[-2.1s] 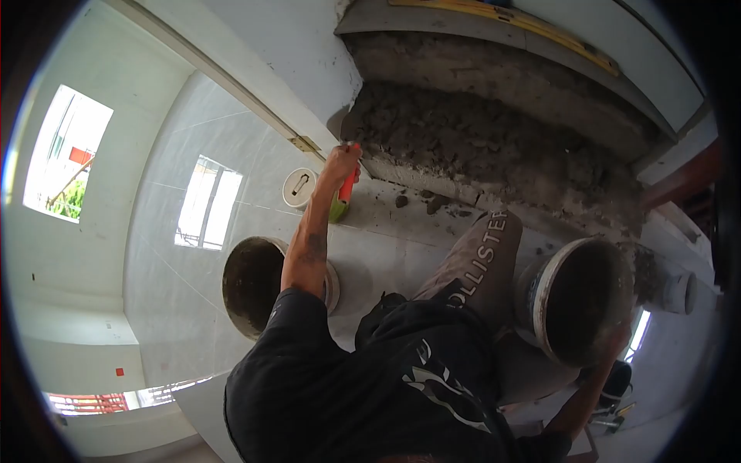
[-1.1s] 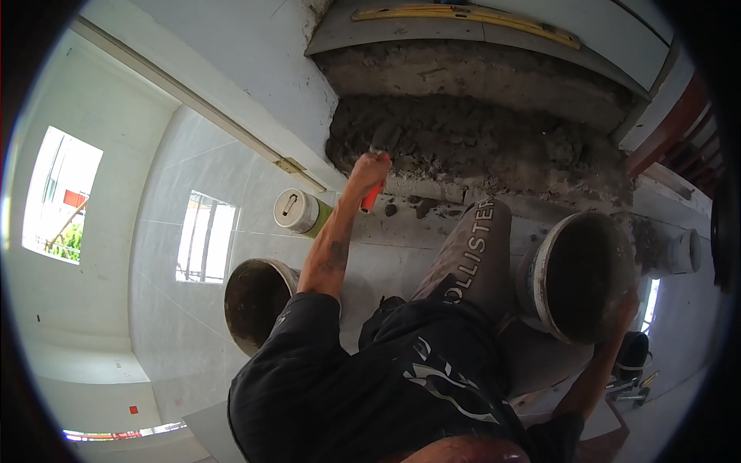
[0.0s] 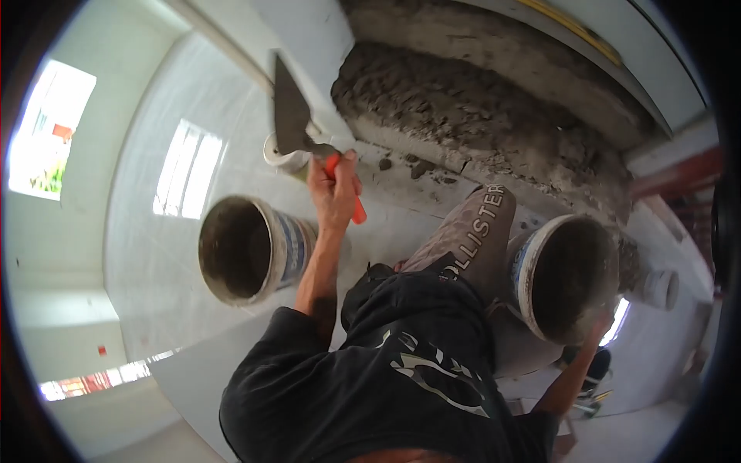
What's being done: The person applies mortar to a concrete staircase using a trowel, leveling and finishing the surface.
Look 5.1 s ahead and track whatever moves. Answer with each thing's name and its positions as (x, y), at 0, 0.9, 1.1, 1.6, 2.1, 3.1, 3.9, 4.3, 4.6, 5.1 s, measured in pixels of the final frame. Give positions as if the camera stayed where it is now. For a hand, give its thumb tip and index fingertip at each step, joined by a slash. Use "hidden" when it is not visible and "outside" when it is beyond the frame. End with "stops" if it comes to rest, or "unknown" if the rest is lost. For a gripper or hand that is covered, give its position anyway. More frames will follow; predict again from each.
trowel with orange handle: (310, 141) (411, 100) (399, 129) (421, 103) (452, 137) (343, 108) (342, 99) (542, 248) (530, 247) (474, 287)
white mortar bucket: (564, 279) (560, 275) (553, 272) (568, 280) (568, 283) (564, 282) (565, 281) (568, 272) (563, 267) (544, 252)
left hand: (348, 149)/(348, 151) (417, 109)/(408, 112) (422, 118)/(420, 113) (434, 105)/(425, 113) (462, 141)/(451, 136) (358, 112)/(357, 123) (361, 103)/(359, 112) (521, 247)/(515, 239) (510, 259)/(504, 254) (491, 301)/(494, 295)
right hand: (611, 302)/(611, 298) (608, 302)/(608, 300) (596, 305)/(604, 301) (619, 305)/(615, 306) (619, 309)/(614, 310) (608, 309)/(608, 306) (616, 306)/(616, 303) (618, 294)/(620, 292) (606, 276)/(611, 267) (599, 272)/(608, 260)

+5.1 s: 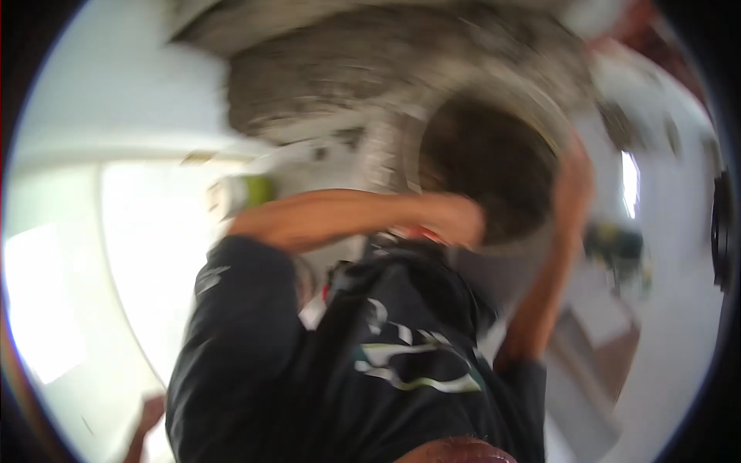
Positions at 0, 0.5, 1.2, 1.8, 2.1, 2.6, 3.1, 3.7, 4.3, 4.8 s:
trowel with orange handle: (434, 235) (481, 221) (269, 106) (217, 138) (225, 161) (215, 146) (227, 108) (211, 115) (253, 113) (245, 101)
white mortar bucket: (489, 162) (491, 163) (548, 183) stops
left hand: (459, 241)/(460, 232) (492, 219)/(479, 233) (262, 114)/(277, 121) (228, 143)/(226, 143) (231, 166)/(233, 170) (224, 150)/(224, 152) (244, 115)/(241, 115) (227, 119)/(224, 117) (258, 119)/(255, 114) (258, 100)/(256, 97)
right hand: (566, 154)/(570, 135) (579, 148)/(577, 134) (609, 194)/(614, 183) (612, 200)/(614, 189) stops

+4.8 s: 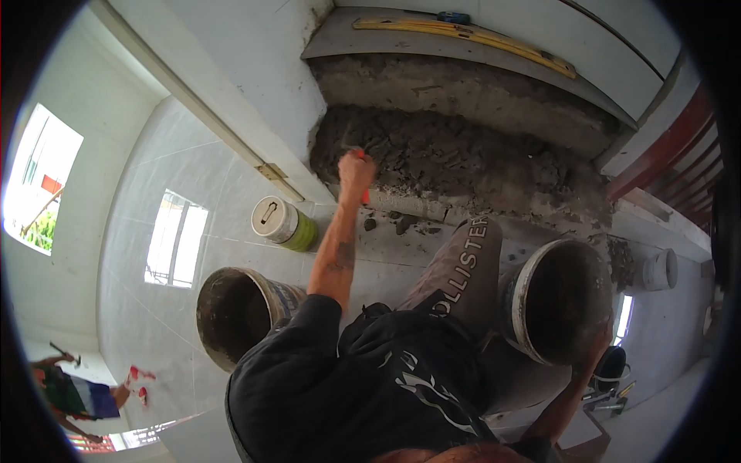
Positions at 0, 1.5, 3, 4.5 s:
trowel with orange handle: (355, 149) (451, 128) (551, 304) (434, 112)
left hand: (367, 154)/(364, 151) (435, 148)/(443, 133) (542, 308)/(541, 301) (421, 121)/(424, 112)

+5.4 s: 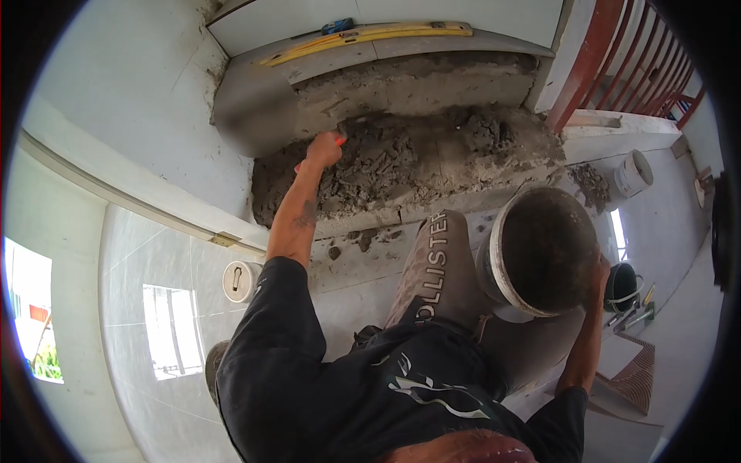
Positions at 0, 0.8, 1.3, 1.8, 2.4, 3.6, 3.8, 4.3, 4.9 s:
trowel with orange handle: (343, 135) (353, 151) (355, 173) (353, 181) (367, 192) (285, 207) (310, 196) (498, 247) (523, 282)
left hand: (337, 151)/(337, 142) (350, 164)/(352, 152) (348, 193)/(350, 177) (347, 195)/(349, 180) (378, 213)/(373, 212) (297, 217)/(295, 223) (309, 216)/(307, 217) (487, 279)/(486, 268) (489, 275)/(485, 254)

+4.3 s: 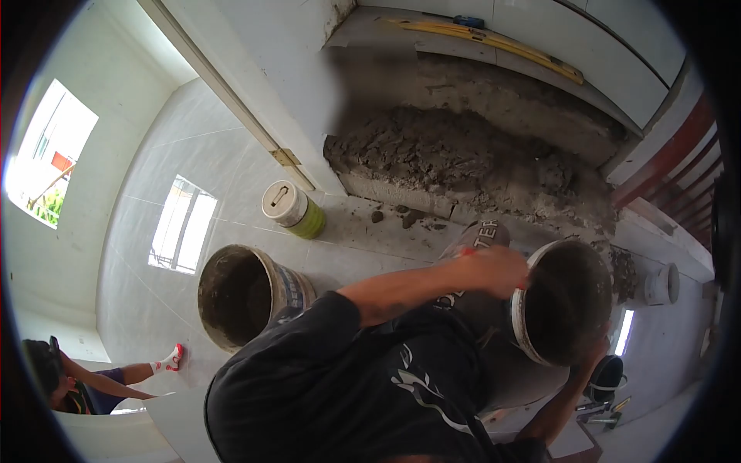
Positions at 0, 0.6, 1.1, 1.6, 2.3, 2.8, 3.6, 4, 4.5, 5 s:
trowel with orange handle: (527, 278) (532, 321) (532, 321) (532, 321) (542, 304) (547, 236) (524, 253) (496, 299) (507, 294) (390, 130)
white mortar bucket: (560, 302) (558, 299) (557, 300) (557, 297) (561, 300) (552, 290) (527, 266) (534, 274) (528, 264) (537, 280)
left hand: (513, 291)/(516, 282) (515, 290)/(519, 272) (484, 283)/(484, 250) (480, 250)/(480, 241) (531, 322)/(529, 315) (531, 246)/(542, 237) (513, 253)/(512, 244) (496, 304)/(486, 296) (506, 292)/(491, 298) (383, 138)/(379, 138)
right hand: (608, 323)/(594, 331) (606, 324)/(604, 322) (609, 326)/(606, 318) (602, 323)/(604, 315) (613, 292)/(613, 287) (599, 275)/(599, 269) (577, 247)/(584, 240) (583, 257)/(590, 249) (587, 243)/(592, 235) (599, 266)/(606, 259)

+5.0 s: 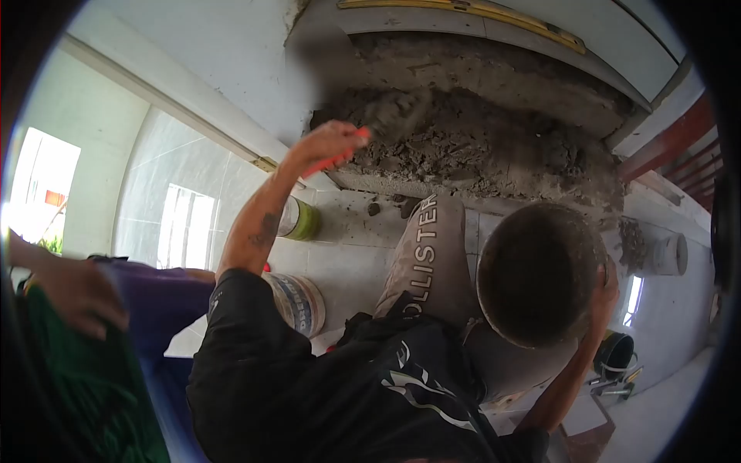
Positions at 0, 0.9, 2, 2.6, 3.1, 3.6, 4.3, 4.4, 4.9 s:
trowel with orange handle: (373, 130) (349, 129) (342, 126) (339, 109) (330, 121) (320, 116) (375, 118) (379, 120) (394, 149)
white mortar bucket: (541, 275) (547, 278) (545, 277) (540, 271) (535, 268) (531, 267) (527, 265) (529, 264) (537, 269)
left hand: (365, 143)/(362, 140) (361, 135)/(358, 139) (349, 138)/(342, 139) (341, 119)/(334, 122) (336, 127)/(327, 141) (330, 123)/(324, 132) (386, 134)/(383, 133) (388, 135)/(385, 134) (393, 155)/(387, 150)
right hand: (604, 263)/(611, 254) (608, 275)/(614, 268) (606, 274)/(612, 267) (603, 266)/(610, 258) (600, 258)/(608, 250) (596, 254)/(604, 245) (593, 247)/(601, 238) (594, 247)/(602, 238) (600, 255)/(608, 245)

